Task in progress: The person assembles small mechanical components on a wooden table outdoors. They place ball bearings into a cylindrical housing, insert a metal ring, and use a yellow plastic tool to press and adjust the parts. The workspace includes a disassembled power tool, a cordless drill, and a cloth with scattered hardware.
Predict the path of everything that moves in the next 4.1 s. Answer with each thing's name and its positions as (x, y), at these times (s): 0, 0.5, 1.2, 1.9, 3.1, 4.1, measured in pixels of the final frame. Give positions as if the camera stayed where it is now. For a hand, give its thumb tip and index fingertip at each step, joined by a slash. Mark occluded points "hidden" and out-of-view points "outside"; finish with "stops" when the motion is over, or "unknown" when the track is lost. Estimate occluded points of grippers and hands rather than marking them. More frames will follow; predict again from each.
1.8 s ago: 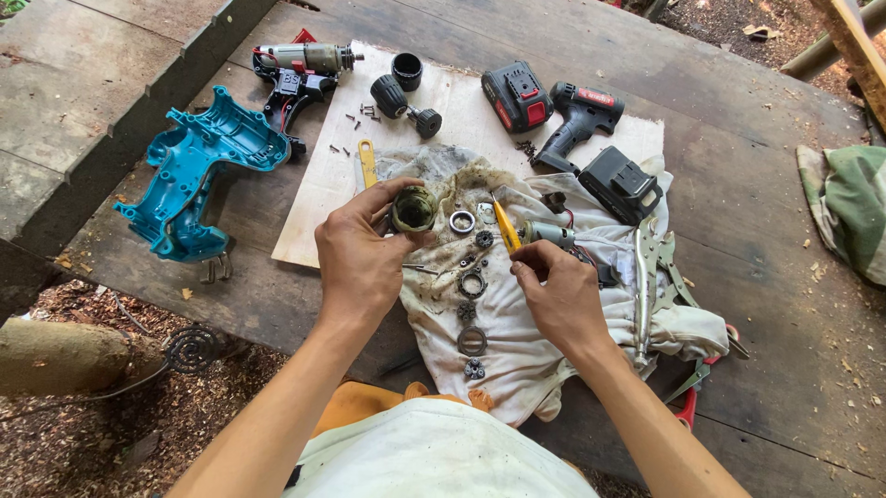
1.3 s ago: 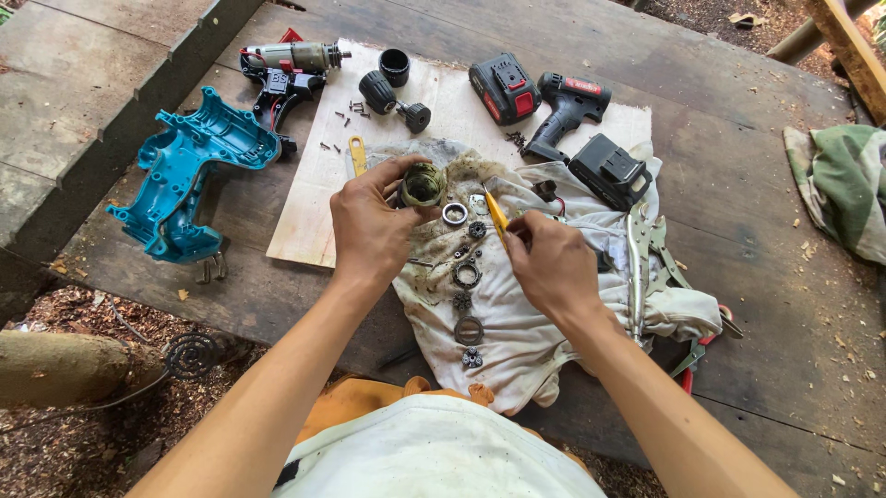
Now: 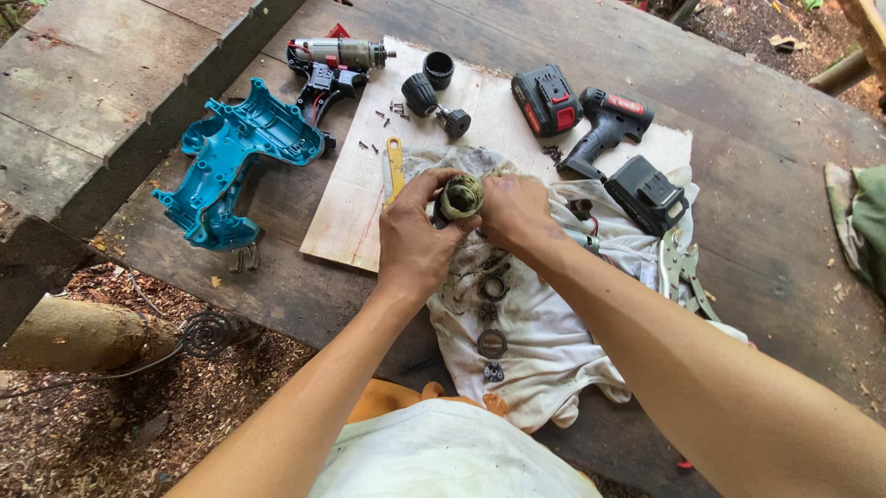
greasy cylindrical gearbox housing: (461, 198) (454, 196) (464, 180) (512, 155) (492, 159) (495, 137)
left hand: (478, 221)/(462, 178) (471, 216)/(453, 171) (490, 204)/(467, 161) (541, 189)/(518, 133) (518, 182)/(500, 137) (525, 167)/(500, 119)
right hand: (484, 210)/(492, 200) (482, 192)/(503, 197) (514, 160)/(510, 160) (549, 176)/(545, 171) (544, 192)/(493, 141) (547, 186)/(535, 178)

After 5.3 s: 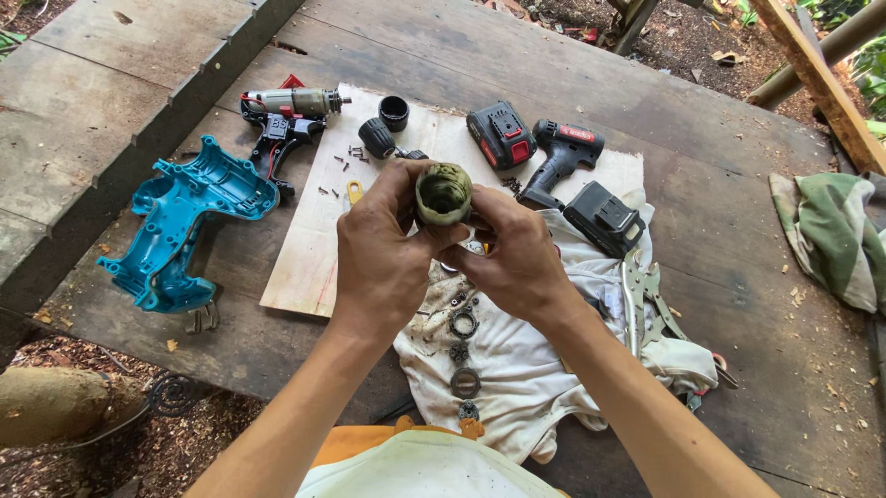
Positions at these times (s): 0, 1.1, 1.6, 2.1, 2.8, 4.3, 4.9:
greasy cylindrical gearbox housing: (443, 195) (459, 206) (442, 207) (441, 202) (460, 226) (445, 238) (434, 222)
left hand: (467, 225)/(448, 178) (484, 236)/(466, 186) (464, 237)/(455, 193) (467, 227)/(457, 200) (523, 250)/(504, 219) (470, 183)/(495, 187) (460, 189)/(459, 195)
right hand: (432, 246)/(435, 197) (453, 248)/(484, 218) (441, 260)/(454, 192) (422, 255)/(448, 215) (427, 267)/(439, 237) (434, 258)/(416, 262) (415, 267)/(404, 240)

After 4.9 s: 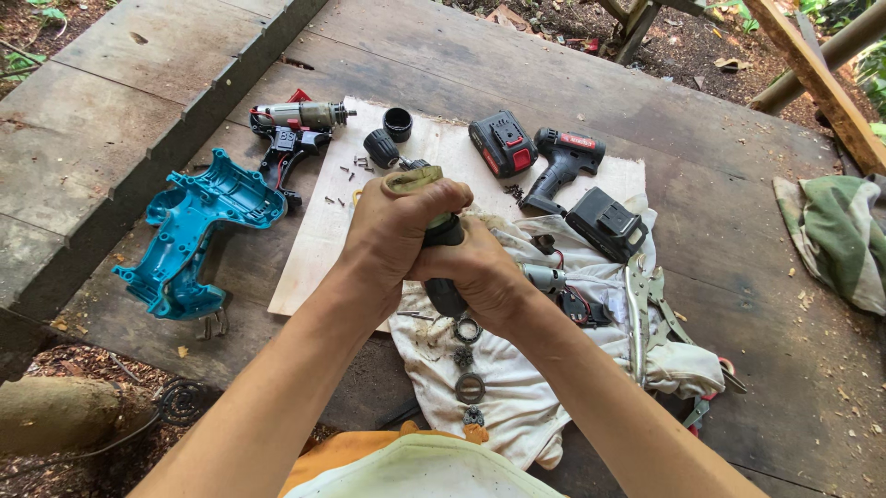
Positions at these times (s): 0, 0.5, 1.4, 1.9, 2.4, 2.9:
greasy cylindrical gearbox housing: (433, 225) (438, 213) (438, 226) (457, 204) (437, 201) (421, 225)
left hand: (458, 193)/(457, 199) (469, 186)/(456, 205) (482, 215)/(487, 202) (520, 232)/(501, 215) (503, 203)/(497, 188) (452, 197)/(478, 177)
right hand: (415, 269)/(405, 243) (409, 256)/(424, 242) (421, 294)/(422, 219) (412, 258)/(435, 199) (403, 266)/(419, 199) (405, 293)/(399, 254)

